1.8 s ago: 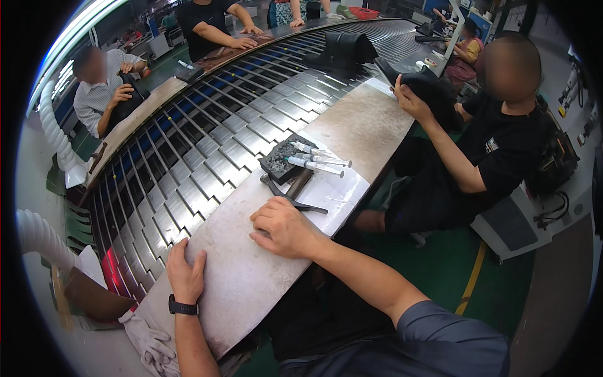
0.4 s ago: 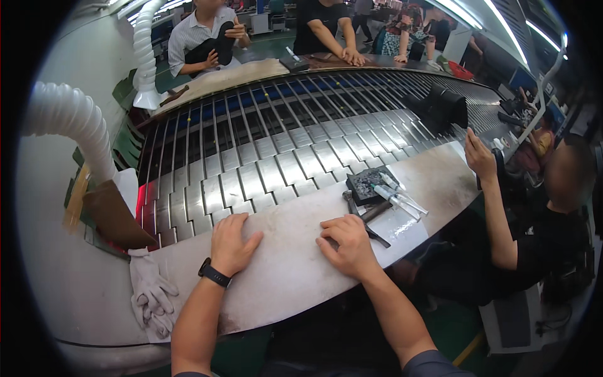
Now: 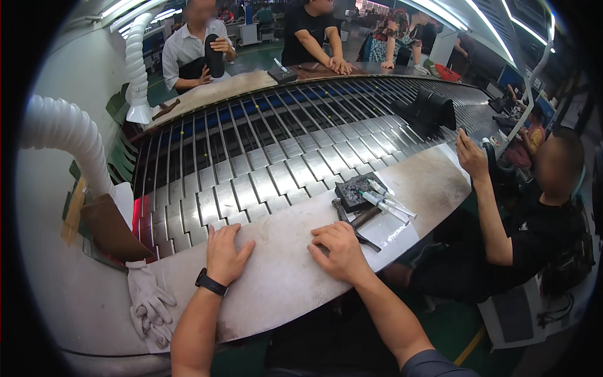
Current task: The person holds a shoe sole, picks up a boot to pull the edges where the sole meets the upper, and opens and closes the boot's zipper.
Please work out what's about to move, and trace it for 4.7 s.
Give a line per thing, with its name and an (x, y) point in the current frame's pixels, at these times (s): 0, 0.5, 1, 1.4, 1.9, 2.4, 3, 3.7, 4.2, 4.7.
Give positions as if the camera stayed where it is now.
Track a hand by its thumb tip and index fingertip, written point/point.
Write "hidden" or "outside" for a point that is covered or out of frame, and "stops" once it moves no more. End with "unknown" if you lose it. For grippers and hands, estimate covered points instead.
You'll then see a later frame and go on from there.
left hand: (251, 241)/(238, 224) (248, 239)/(237, 224) (246, 242)/(234, 226) (234, 241)/(226, 226) (231, 241)/(224, 225) (239, 245)/(227, 230) stops
right hand: (313, 245)/(317, 241) (312, 244)/(318, 241) (309, 245)/(315, 243) (303, 245)/(311, 242) (300, 249)/(308, 246) (304, 252)/(310, 249) (306, 250)/(310, 246) (303, 251)/(307, 247) (302, 251)/(306, 248) (298, 251)/(302, 248)

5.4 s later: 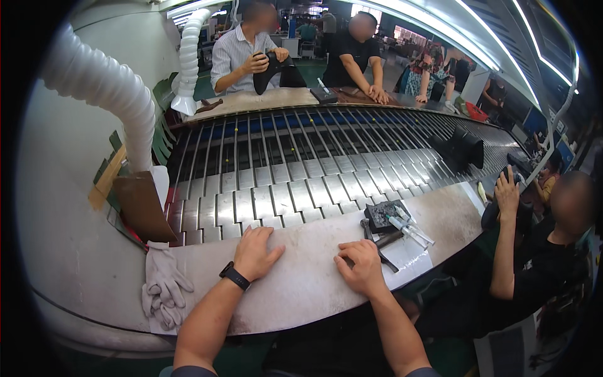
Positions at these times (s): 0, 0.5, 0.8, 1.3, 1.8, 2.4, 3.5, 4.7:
left hand: (281, 245)/(270, 228) (279, 245)/(269, 228) (277, 245)/(266, 228) (274, 246)/(264, 228) (272, 247)/(262, 229) (270, 248)/(261, 230) (266, 249)/(257, 231) (241, 246)/(253, 230)

